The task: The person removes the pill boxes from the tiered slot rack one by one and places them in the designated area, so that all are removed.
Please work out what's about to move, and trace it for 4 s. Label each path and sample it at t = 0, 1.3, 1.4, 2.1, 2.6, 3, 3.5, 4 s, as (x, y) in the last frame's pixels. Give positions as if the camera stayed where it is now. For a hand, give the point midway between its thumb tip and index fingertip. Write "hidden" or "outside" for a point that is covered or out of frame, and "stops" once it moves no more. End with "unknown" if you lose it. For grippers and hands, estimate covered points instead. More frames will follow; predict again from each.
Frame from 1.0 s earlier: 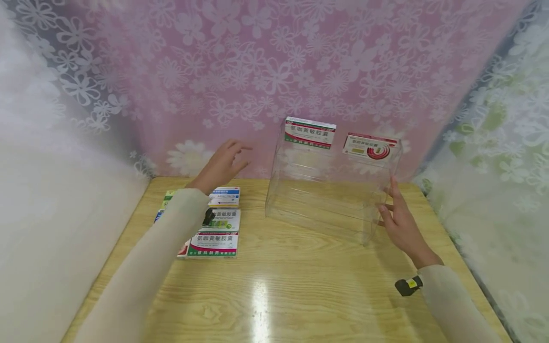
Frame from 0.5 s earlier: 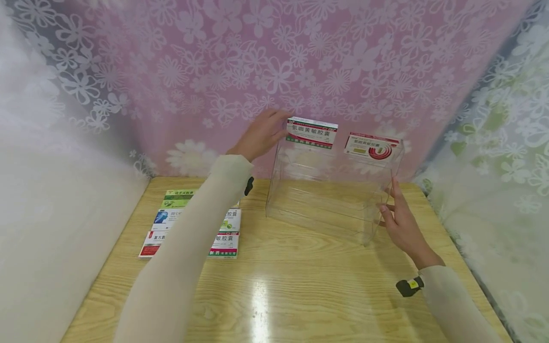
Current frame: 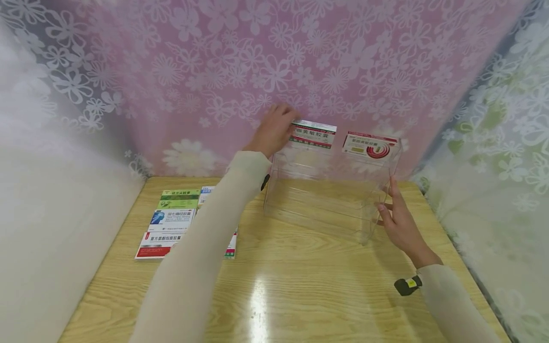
white pill box with green and magenta stripes: (311, 134) (213, 174) (200, 185) (151, 280) stops
left hand: (304, 124) (203, 163) (191, 176) (148, 259) (150, 253) (151, 248) (156, 235) (220, 186)

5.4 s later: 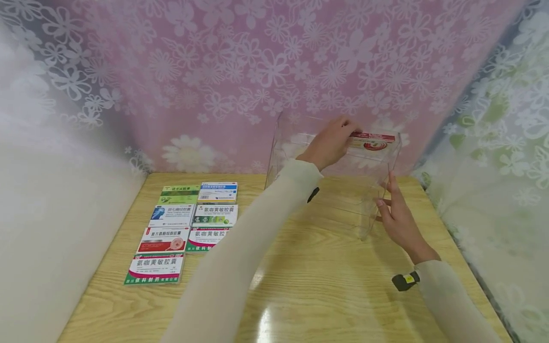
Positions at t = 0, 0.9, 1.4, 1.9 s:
white pill box with red swirl: (370, 143) (287, 156) (230, 196) (204, 254)
left hand: (362, 135) (280, 151) (225, 192) (200, 243)

